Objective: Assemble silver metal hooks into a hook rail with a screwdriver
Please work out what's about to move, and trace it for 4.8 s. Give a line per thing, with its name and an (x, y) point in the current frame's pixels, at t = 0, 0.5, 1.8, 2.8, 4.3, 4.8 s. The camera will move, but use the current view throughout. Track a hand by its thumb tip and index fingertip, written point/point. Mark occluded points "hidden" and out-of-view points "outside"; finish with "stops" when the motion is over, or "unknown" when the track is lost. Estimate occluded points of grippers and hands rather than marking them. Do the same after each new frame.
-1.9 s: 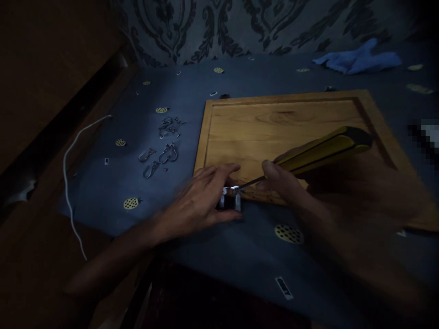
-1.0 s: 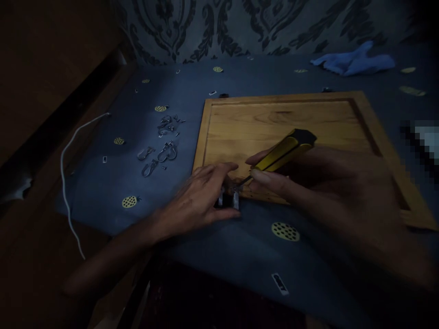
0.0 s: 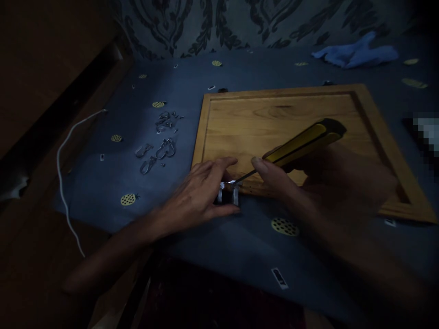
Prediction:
yellow and black screwdriver: (292, 151) (282, 149) (287, 153) hidden hidden (292, 153)
right hand: (251, 156)/(273, 173) (246, 162)/(254, 147) (249, 156)/(265, 164) unknown

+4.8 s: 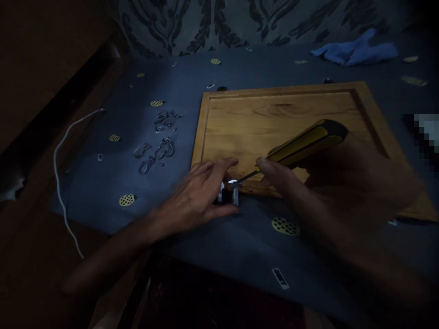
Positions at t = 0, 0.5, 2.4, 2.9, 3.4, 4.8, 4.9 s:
yellow and black screwdriver: (294, 152) (311, 145) hidden hidden hidden (338, 143) (323, 147)
right hand: (255, 160)/(272, 166) (257, 154)/(277, 157) unknown

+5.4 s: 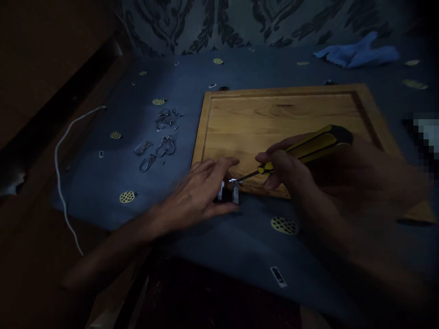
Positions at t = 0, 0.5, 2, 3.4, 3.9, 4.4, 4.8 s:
yellow and black screwdriver: (296, 152) (279, 137) (299, 144) hidden hidden (298, 146) (297, 146)
left hand: (243, 211)/(243, 164) (243, 211)/(244, 165) (244, 211)/(241, 164) (157, 155)/(161, 155) (163, 163)/(165, 168) (168, 160)/(172, 160) (230, 181)/(235, 181)
right hand: (266, 148)/(264, 155) (260, 142)/(253, 143) (272, 143)/(264, 152) unknown

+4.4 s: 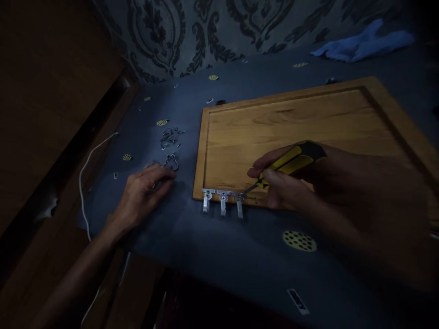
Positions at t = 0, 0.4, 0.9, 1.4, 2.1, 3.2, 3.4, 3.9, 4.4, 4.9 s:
yellow and black screwdriver: (285, 164) (283, 164) (281, 166) (280, 168) (278, 168) (278, 168) (278, 168) (280, 168) (296, 161) (297, 165)
left hand: (171, 179)/(175, 179) (229, 197)/(234, 197) (238, 196)/(241, 190) (233, 193)/(239, 197) (236, 194)/(249, 194) (228, 195)/(234, 193) (240, 214)/(240, 185) (248, 223)/(242, 181) (250, 226)/(240, 180) (253, 227)/(241, 179)
right hand: (262, 169)/(256, 172) (259, 170)/(277, 190) (261, 171)/(272, 187) (259, 175)/(269, 188) (260, 177)/(273, 193) (258, 176)/(265, 187) (256, 174)/(267, 188) (256, 174)/(272, 191) (269, 165)/(260, 169) (269, 169)/(258, 161)

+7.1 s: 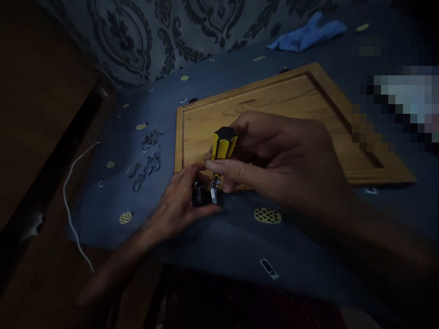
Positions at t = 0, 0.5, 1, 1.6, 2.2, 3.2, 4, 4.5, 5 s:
yellow and black screwdriver: (222, 150) (214, 151) (202, 157) (226, 154) (225, 155) (228, 156) (193, 149) (202, 152) (203, 151)
left hand: (223, 206)/(210, 167) (225, 208)/(213, 170) (227, 210)/(215, 171) (226, 210)/(215, 170) (226, 210)/(214, 170) (228, 211)/(214, 169) (224, 207)/(212, 176) (223, 207)/(212, 172) (223, 205)/(211, 171)
right hand: (198, 164)/(218, 161) (191, 165)/(214, 151) (186, 160)/(199, 155) (210, 149)/(221, 145) (206, 156)/(220, 150) (214, 156)/(218, 151) (175, 160)/(198, 161) (186, 159)/(192, 151) (184, 159)/(198, 154)

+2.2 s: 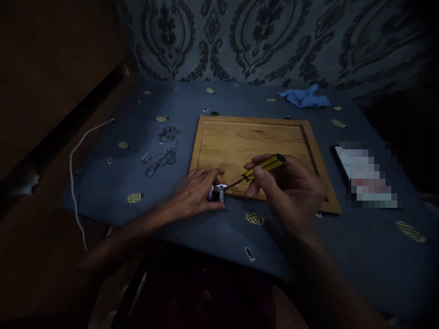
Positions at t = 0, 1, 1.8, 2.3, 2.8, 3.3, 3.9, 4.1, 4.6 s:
yellow and black screwdriver: (258, 170) (257, 171) (238, 159) (245, 163) (244, 163) (243, 164) stops
right hand: (246, 167)/(252, 165) (248, 168)/(250, 166) (226, 164)/(235, 168) (236, 166)/(232, 160) (234, 165)/(235, 163) (238, 168)/(233, 162) (233, 170)/(230, 166) (229, 170)/(240, 169) (230, 167)/(229, 172)

